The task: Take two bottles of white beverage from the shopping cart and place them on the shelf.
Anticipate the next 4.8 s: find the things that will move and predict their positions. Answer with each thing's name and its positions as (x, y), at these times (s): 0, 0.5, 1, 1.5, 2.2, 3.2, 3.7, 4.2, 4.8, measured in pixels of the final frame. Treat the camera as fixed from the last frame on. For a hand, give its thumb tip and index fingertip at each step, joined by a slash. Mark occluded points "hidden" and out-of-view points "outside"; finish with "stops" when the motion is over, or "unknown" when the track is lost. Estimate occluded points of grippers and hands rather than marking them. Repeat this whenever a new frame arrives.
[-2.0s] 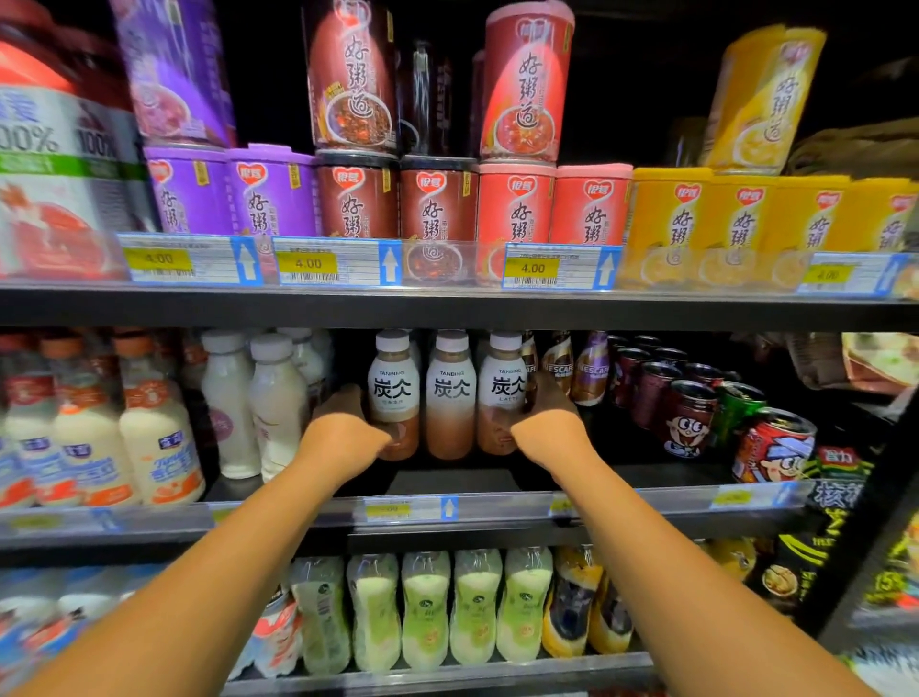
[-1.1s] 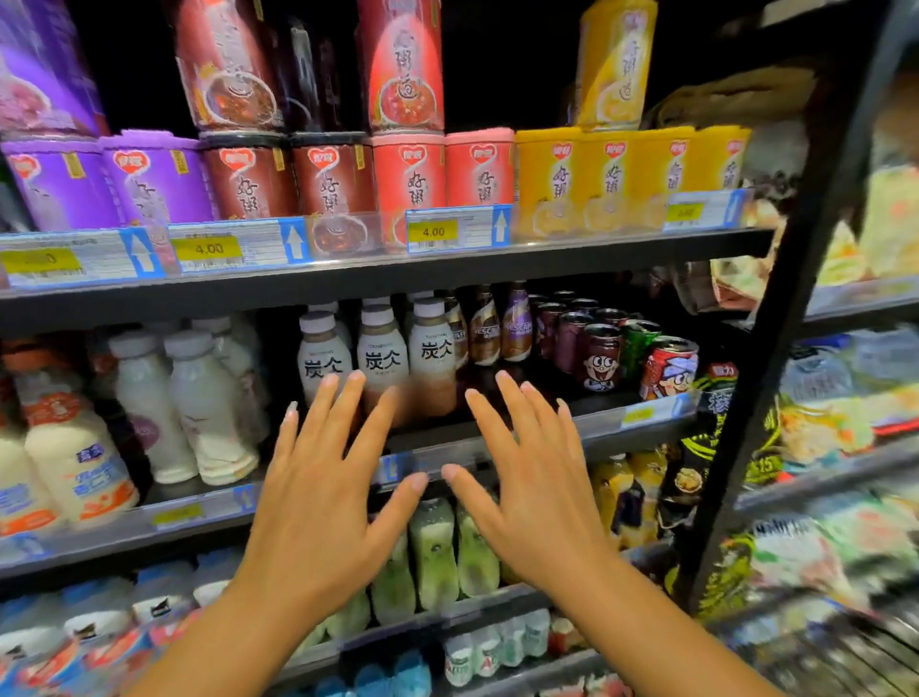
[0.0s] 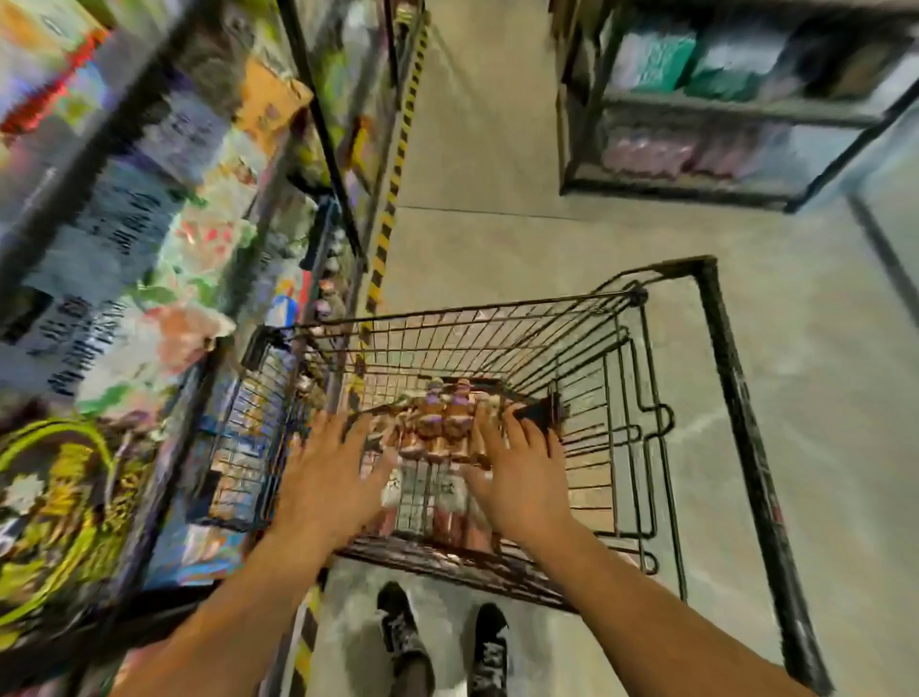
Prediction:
white-label coffee bottle with orange base: (389, 496) (391, 480) (393, 488) (383, 473) (239, 467) hidden hidden hidden hidden
white-label coffee bottle with orange base: (449, 506) (449, 489) (446, 493) (438, 477) (377, 425) hidden hidden hidden hidden
left hand: (392, 446)/(364, 411) (406, 484)/(386, 479) (405, 493)/(384, 476) (394, 480)/(377, 466) (288, 463)/(233, 447) unknown
right hand: (460, 463)/(485, 416) (439, 495)/(451, 496) (435, 498)/(453, 486) (426, 489)/(442, 467) (354, 450)/(374, 395) unknown

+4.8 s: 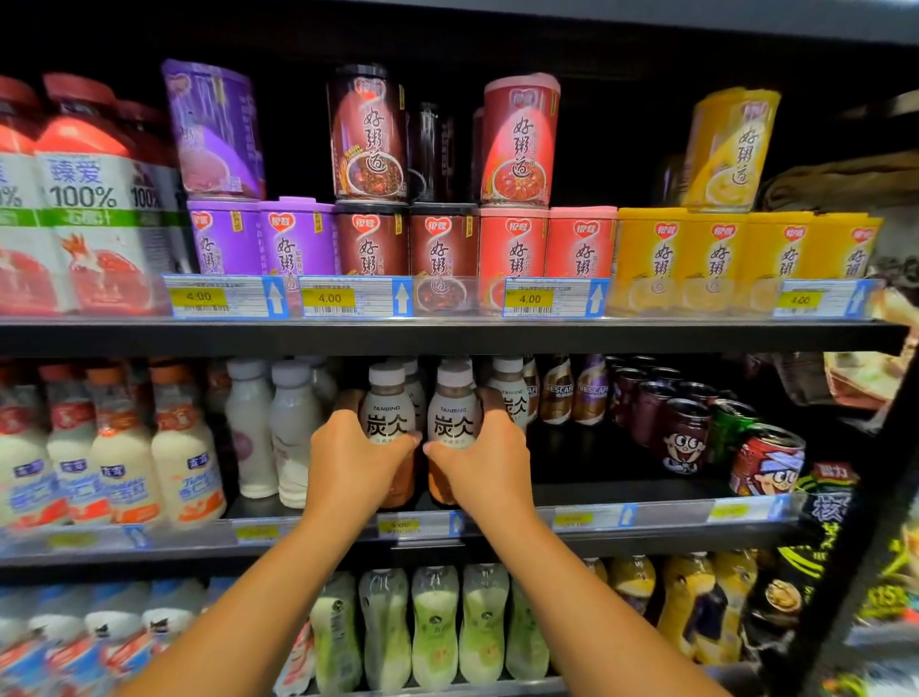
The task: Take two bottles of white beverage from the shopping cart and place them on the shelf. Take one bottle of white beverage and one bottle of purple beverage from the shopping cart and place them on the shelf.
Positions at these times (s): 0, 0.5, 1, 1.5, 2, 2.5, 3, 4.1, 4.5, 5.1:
white-label coffee bottle with orange base: (388, 427) (391, 436) (396, 438) (398, 439) (400, 441) stops
left hand: (417, 430)/(377, 439) (418, 451)/(376, 446) (411, 466)/(374, 450) (413, 467)/(379, 449) (406, 475)/(375, 459) (406, 477)/(377, 459) (406, 487)/(378, 409) outside outside outside
right hand: (424, 442)/(467, 429) (424, 460)/(466, 442) (431, 459)/(463, 443) (433, 464)/(467, 440) (443, 460)/(478, 430) (446, 464)/(472, 443) (454, 462)/(492, 397) outside outside outside

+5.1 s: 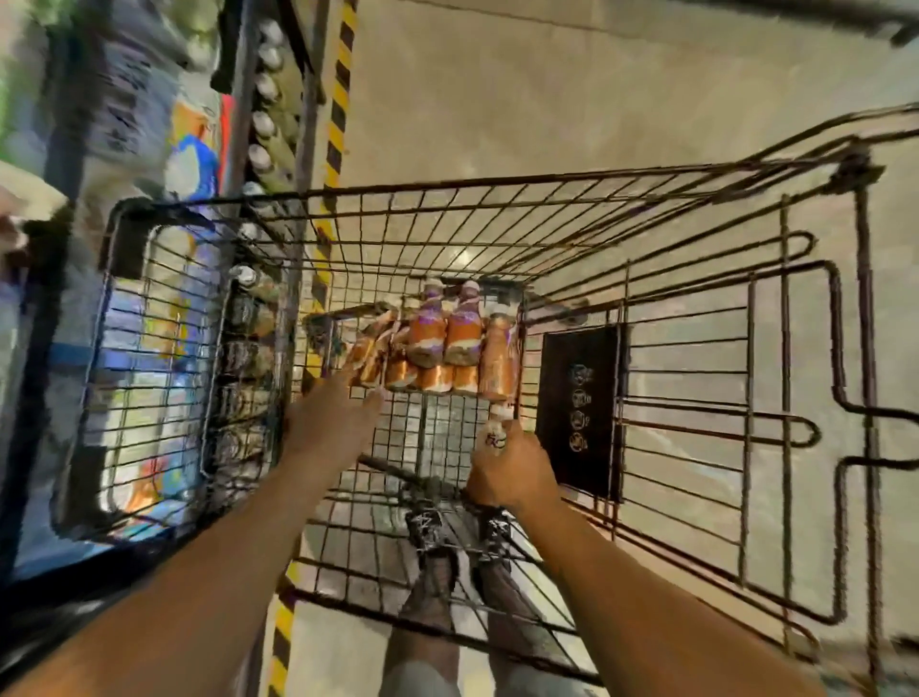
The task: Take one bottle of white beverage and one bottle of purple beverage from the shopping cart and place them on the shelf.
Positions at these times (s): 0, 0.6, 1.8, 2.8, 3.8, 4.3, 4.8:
white-label latte bottle with tan base: (497, 433) (490, 455) (398, 411) hidden hidden hidden hidden
purple and brown Nescafe bottle: (500, 355) (499, 345) (485, 290) hidden hidden hidden hidden
left hand: (386, 382)/(356, 392) (494, 475)/(476, 454) (412, 439)/(378, 405) unknown
right hand: (478, 445)/(497, 432) (486, 375)/(504, 360) (454, 326)/(487, 286) unknown

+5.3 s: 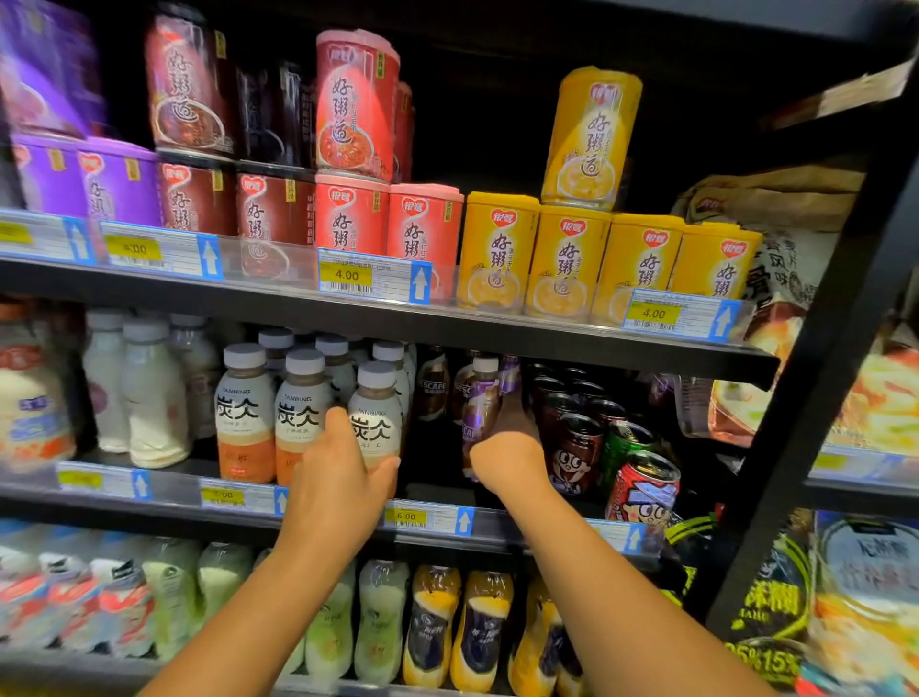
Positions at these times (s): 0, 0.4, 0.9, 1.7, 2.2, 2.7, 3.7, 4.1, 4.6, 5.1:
white-label latte bottle with tan base: (375, 427) (371, 427) (372, 427) (371, 425) (370, 426) (370, 425) (370, 422) (367, 423) (360, 430) (355, 422)
purple and brown Nescafe bottle: (481, 412) (496, 409) (497, 408) (510, 401) (513, 402) (513, 396) (513, 410) (507, 390) (512, 404) (512, 404)
left hand: (393, 448)/(354, 438) (387, 455)/(352, 435) (387, 460)/(353, 438) (387, 465)/(353, 438) (388, 463)/(353, 432) (391, 459)/(357, 426) (389, 464)/(356, 423) (387, 463)/(354, 430) (339, 475)/(348, 436) (341, 480)/(351, 442)
right hand: (473, 448)/(498, 407) (480, 448)/(513, 406) (438, 471)/(466, 475) (468, 447)/(499, 456) (469, 450)/(502, 443) (488, 432)/(509, 431) (518, 367)/(519, 376) (491, 386)/(508, 384) (363, 465)/(386, 429) (361, 458)/(393, 447)

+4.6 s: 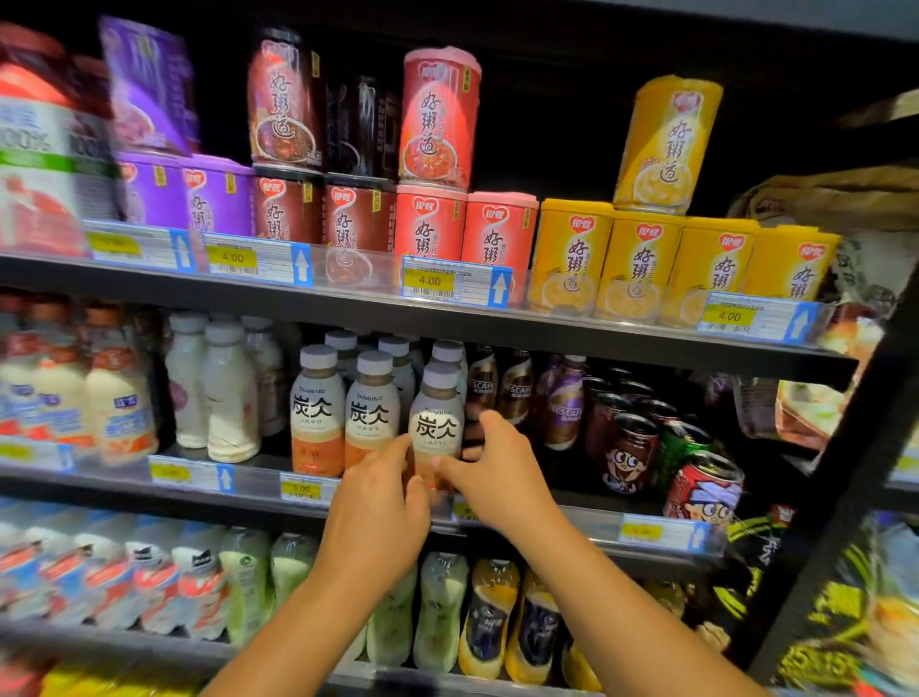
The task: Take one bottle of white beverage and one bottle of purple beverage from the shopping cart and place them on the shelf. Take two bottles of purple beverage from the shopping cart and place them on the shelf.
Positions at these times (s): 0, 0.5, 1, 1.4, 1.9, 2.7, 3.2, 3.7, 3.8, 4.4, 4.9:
white-label latte bottle with tan base: (437, 428) (426, 421) (480, 425) stops
left hand: (415, 472)/(420, 434) (417, 476)/(422, 440) (652, 670)/(655, 563) outside outside outside outside outside outside outside outside
right hand: (433, 462)/(452, 427) (430, 456)/(461, 445) (674, 622)/(715, 550) outside unknown

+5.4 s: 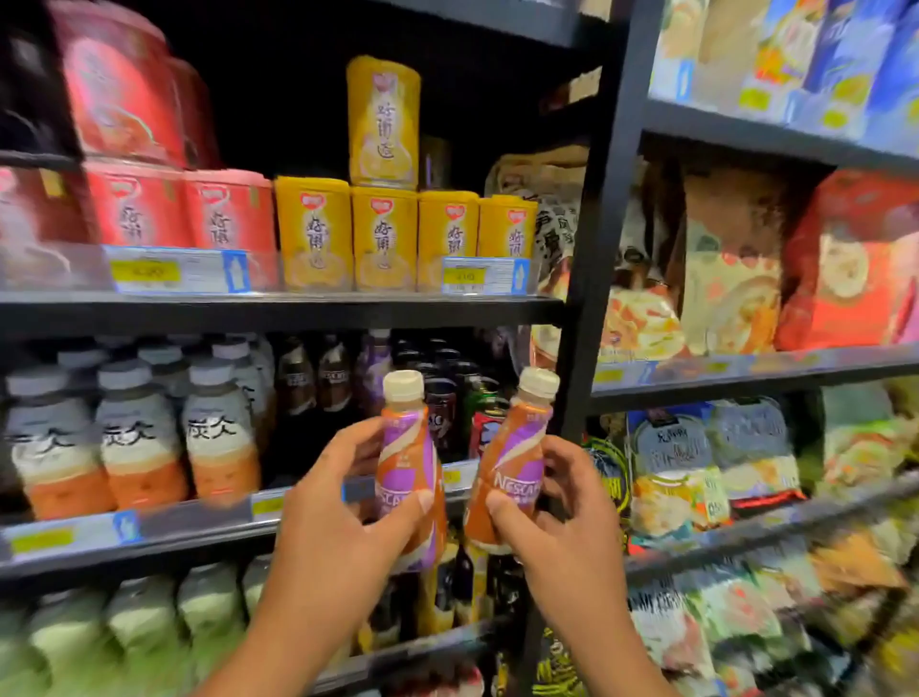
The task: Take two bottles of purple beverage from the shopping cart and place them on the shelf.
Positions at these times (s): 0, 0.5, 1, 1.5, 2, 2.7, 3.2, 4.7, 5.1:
purple and brown Nescafe bottle: (408, 470) (265, 453) (281, 436) (276, 437) (277, 440) (275, 444) (275, 444) (400, 409) (399, 410)
purple and brown Nescafe bottle: (511, 461) (411, 426) (405, 401) (376, 387) (377, 390) (381, 386) (386, 385) (388, 351) (388, 351)
left hand: (429, 497)/(403, 428) (291, 467)/(256, 407) (298, 447)/(267, 392) (296, 444)/(264, 394) (296, 450)/(263, 392) (293, 454)/(257, 398) (295, 456)/(262, 402) (421, 416)/(395, 406) (411, 443)/(385, 423)
right hand: (490, 503)/(523, 450) (396, 452)/(425, 411) (389, 420)/(421, 379) (388, 415)/(393, 409) (386, 421)/(394, 389) (396, 405)/(405, 382) (398, 414)/(408, 382) (427, 577)/(423, 486) (431, 551)/(423, 470)

